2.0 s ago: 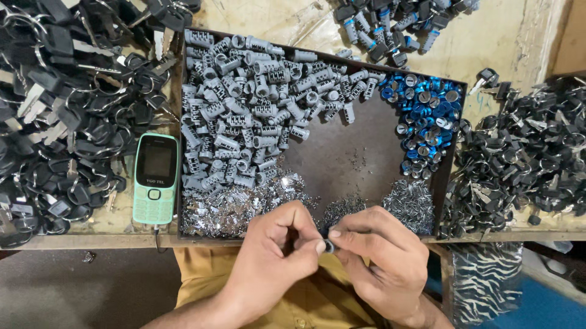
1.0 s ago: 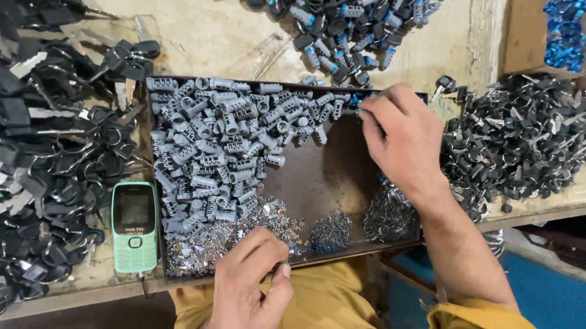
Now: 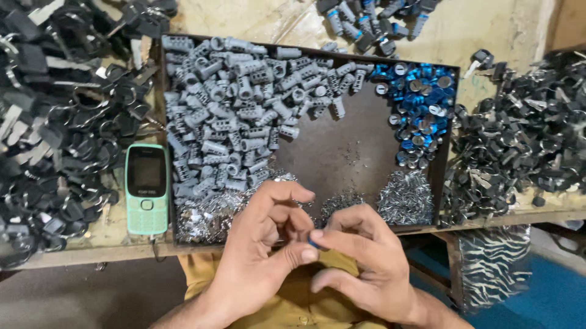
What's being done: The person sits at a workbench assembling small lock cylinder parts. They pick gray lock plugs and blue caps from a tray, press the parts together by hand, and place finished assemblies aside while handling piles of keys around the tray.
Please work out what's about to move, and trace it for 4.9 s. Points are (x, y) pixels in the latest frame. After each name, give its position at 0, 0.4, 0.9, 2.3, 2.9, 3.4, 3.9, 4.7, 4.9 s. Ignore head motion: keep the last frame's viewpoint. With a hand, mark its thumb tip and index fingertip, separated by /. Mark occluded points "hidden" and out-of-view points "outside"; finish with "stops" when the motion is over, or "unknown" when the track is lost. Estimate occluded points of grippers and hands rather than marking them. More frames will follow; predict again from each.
small metal lock shutter: hidden hidden hidden hidden (267, 230) (278, 234) (297, 246) (310, 233) (314, 239)
left hand: (315, 257)/(309, 214) (306, 237)/(306, 223) (308, 232)/(313, 222) (284, 239)/(277, 228) (266, 238)/(260, 228) (278, 242)/(268, 229) (291, 253)/(287, 249) (301, 235)/(297, 237) (305, 238)/(304, 242)
right hand: (317, 280)/(321, 240) (473, 147)/(505, 113) (554, 155)/(575, 156) (375, 198)/(394, 153) (297, 214)/(283, 206) (293, 235)/(291, 226) (297, 253)/(306, 241) (323, 235)/(321, 230) (324, 238)/(322, 235)

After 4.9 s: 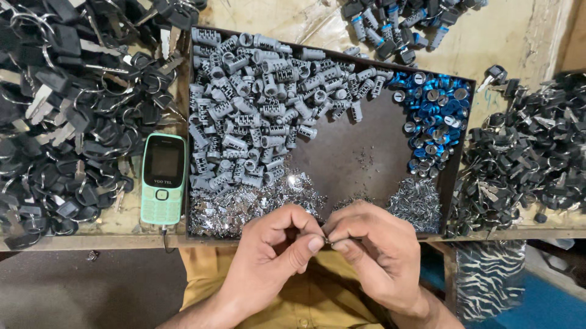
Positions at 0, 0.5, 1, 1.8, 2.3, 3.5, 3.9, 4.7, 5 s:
gray lock plug: (307, 132) (307, 132) (307, 132) (307, 132) (307, 132) (307, 132) (307, 132) (325, 221) (337, 237)
small metal lock shutter: (327, 241) (326, 244) hidden hidden (345, 245) (342, 241) (312, 227) (307, 225) (328, 237)
left hand: (318, 240)/(315, 243) (322, 247)/(316, 250) (307, 242)/(306, 239) (339, 251)/(336, 253) (338, 243)/(338, 246) (337, 244)/(334, 245) (307, 226)/(304, 231) (301, 225)/(298, 230) (324, 240)/(317, 243)
right hand: (337, 241)/(336, 237) (337, 244)/(337, 236) (428, 221)/(432, 214) (414, 240)/(418, 238) (349, 250)/(359, 247) (342, 246)/(353, 238) (321, 150)/(327, 129) (332, 227)/(336, 215) (344, 239)/(343, 224)

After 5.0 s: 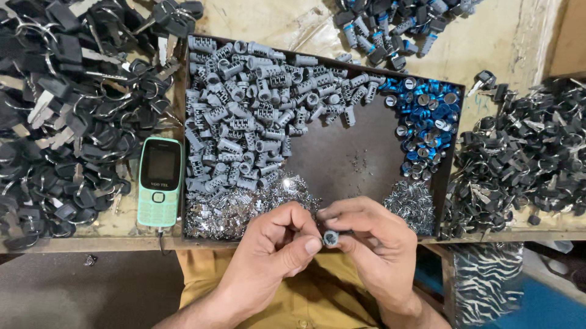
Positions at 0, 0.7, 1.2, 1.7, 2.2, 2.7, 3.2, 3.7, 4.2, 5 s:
gray lock plug: (331, 239) (332, 246) (329, 249) (333, 237) (293, 245) (331, 239) (319, 239) (309, 239) (320, 233) (323, 238)
blue lock cap: (390, 101) (390, 101) (390, 101) (390, 101) (392, 101) (336, 235) (323, 238) (312, 240) (326, 234) (330, 239)
black-headed keys on a ring: hidden hidden hidden hidden hidden hidden hidden (532, 146) (376, 246) (349, 256)
left hand: (316, 241)/(310, 244) (322, 249)/(311, 248) (322, 249)/(308, 247) (328, 250)/(332, 243) (295, 246)/(294, 238) (329, 250)/(324, 243) (325, 256)/(329, 234) (310, 247)/(311, 231) (321, 238)/(326, 226) (310, 249)/(330, 241)
right hand: (337, 240)/(336, 226) (330, 245)/(344, 235) (331, 246)/(343, 242) (324, 232)/(345, 232) (396, 110)/(402, 100) (341, 243)/(336, 225) (321, 263)/(335, 241) (523, 150)/(540, 138) (376, 250)/(373, 245) (338, 260)/(350, 253)

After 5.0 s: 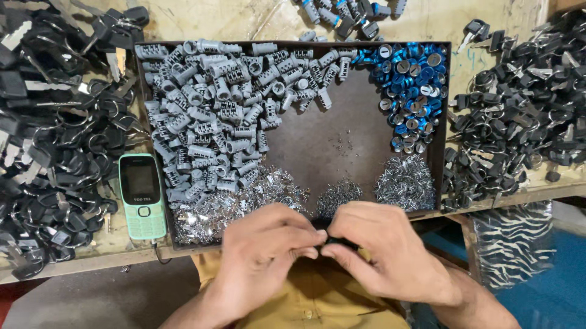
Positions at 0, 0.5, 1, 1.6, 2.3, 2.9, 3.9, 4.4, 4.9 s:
gray lock plug: (309, 228) (310, 232) (282, 231) (311, 248) (293, 241) hidden (345, 86) stops
blue lock cap: (317, 229) (318, 233) (290, 237) (316, 250) (303, 245) (322, 246) (356, 87) stops
black-headed keys on a ring: (339, 243) (335, 224) (334, 233) (333, 243) (329, 242) (332, 247) (372, 90) stops
small metal lock shutter: hidden hidden hidden hidden hidden hidden (254, 234) (286, 248) hidden
left hand: (301, 240)/(317, 231) (317, 239)/(315, 221) (285, 233)/(298, 226) (304, 245)/(317, 246) (305, 249)/(299, 234) (322, 250)/(317, 232) (251, 236)/(245, 228) (282, 253)/(279, 242) (285, 246)/(278, 247)
right hand: (329, 249)/(341, 240) (332, 234)/(323, 199) (330, 253)/(315, 229) (299, 271)/(326, 239) (327, 247)/(306, 228) (302, 280)/(297, 205) (289, 207)/(277, 198) (296, 254)/(289, 246) (349, 172)/(356, 154)

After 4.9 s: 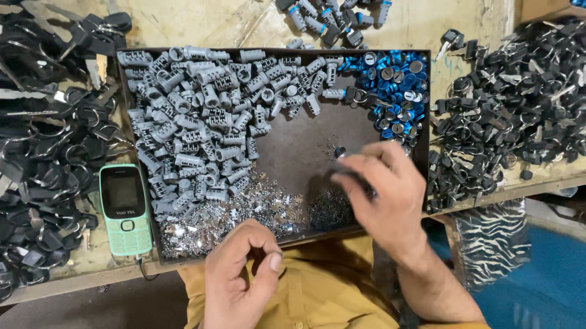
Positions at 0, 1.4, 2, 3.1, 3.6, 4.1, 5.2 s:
small metal lock shutter: hidden hidden (310, 237) (311, 234) (291, 239) hidden (333, 246)
left hand: (278, 255)/(270, 256) (294, 246)/(291, 248) (304, 242)/(304, 242) (305, 237)/(304, 241) (288, 240)/(285, 240) (309, 252)/(304, 252) (328, 247)/(325, 247)
right hand: (339, 177)/(345, 159) (337, 222)/(337, 217) (317, 241)/(322, 233) (320, 234)/(315, 226) (400, 199)/(399, 191) (424, 199)/(422, 201) (337, 251)/(347, 244)

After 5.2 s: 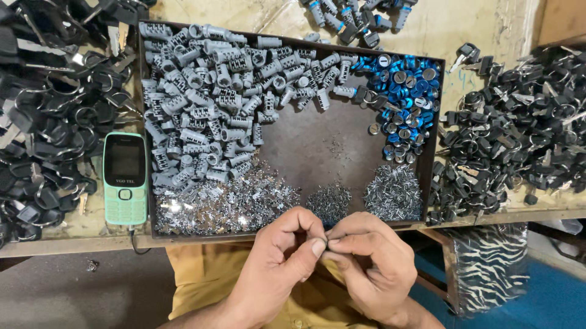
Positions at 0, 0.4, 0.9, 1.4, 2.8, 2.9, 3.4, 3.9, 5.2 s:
blue lock cap: (374, 129) (374, 129) (374, 129) (374, 129) (374, 129) (374, 129) (374, 129) (383, 137) (281, 216)
gray lock plug: (257, 134) (257, 134) (257, 134) (257, 135) (300, 236) (305, 238) (312, 227) (283, 238) (275, 217)
small metal lock shutter: (326, 243) (325, 241) (316, 236) (282, 229) hidden hidden hidden hidden hidden
left hand: (321, 244)/(318, 243) (321, 241)/(317, 241) (310, 235)/(307, 238) (277, 231)/(274, 234) (298, 242)/(281, 240) (301, 242)/(284, 240) (306, 245)/(308, 228) (285, 236)/(284, 229) (281, 220)/(283, 207)
right hand: (330, 249)/(340, 242) (326, 247)/(337, 239) (317, 243)/(330, 230) (262, 145)/(257, 128) (311, 236)/(311, 224) (314, 240)/(314, 228) (302, 243)/(325, 226) (384, 144)/(387, 136) (381, 115)/(388, 90)

